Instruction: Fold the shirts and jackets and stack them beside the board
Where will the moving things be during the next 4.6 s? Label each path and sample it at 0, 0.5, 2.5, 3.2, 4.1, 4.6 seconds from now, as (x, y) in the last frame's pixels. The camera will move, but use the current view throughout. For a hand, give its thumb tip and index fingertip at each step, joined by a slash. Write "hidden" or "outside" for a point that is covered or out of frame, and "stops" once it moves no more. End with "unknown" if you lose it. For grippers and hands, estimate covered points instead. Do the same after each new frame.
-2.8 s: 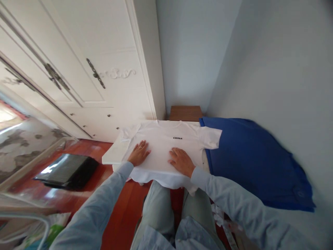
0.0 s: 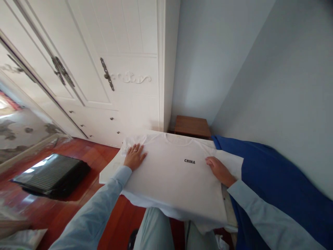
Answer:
white T-shirt with CHINA print: (174, 175) (175, 175) (169, 168) stops
left hand: (145, 154)/(143, 146) (154, 154)/(150, 147) unknown
right hand: (208, 161)/(203, 161) (242, 175)/(237, 173) (202, 171)/(203, 165) (211, 157)/(202, 149) (210, 148)/(201, 144) (214, 180)/(206, 170)

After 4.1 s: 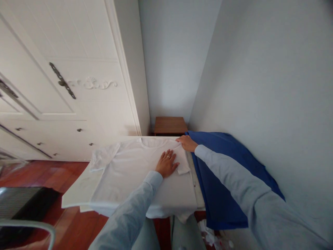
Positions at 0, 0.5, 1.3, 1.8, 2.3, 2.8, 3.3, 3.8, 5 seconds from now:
white T-shirt with CHINA print: (146, 172) (145, 172) (144, 173) (149, 182) (142, 183) (141, 181) (142, 183) (143, 182) (143, 179)
left hand: (178, 163)/(176, 155) (178, 164)/(176, 154) (173, 160)/(173, 154) (96, 163)/(95, 161) (101, 159)/(96, 161) (97, 149)/(100, 148) (122, 174)/(122, 160) (115, 176)/(114, 167) (115, 177)/(117, 170)
right hand: (183, 144)/(175, 142) (187, 172)/(181, 165) (186, 176)/(182, 166) (188, 172)/(184, 170) (131, 168)/(128, 168) (118, 162)/(116, 162) (132, 148)/(129, 155) (130, 145)/(128, 143) (118, 157)/(118, 150)

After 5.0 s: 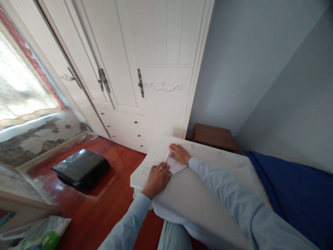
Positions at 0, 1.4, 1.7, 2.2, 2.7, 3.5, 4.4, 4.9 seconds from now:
white T-shirt with CHINA print: (197, 187) (199, 188) (201, 192) (208, 193) (212, 200) stops
left hand: (170, 174)/(170, 168) (176, 170)/(174, 158) (176, 169)/(173, 158) (194, 193)/(194, 177) (186, 192)/(192, 185) outside outside outside
right hand: (169, 154)/(168, 147) (181, 156)/(180, 145) (194, 198)/(188, 177) (218, 214)/(215, 193) outside/(224, 228) outside outside outside

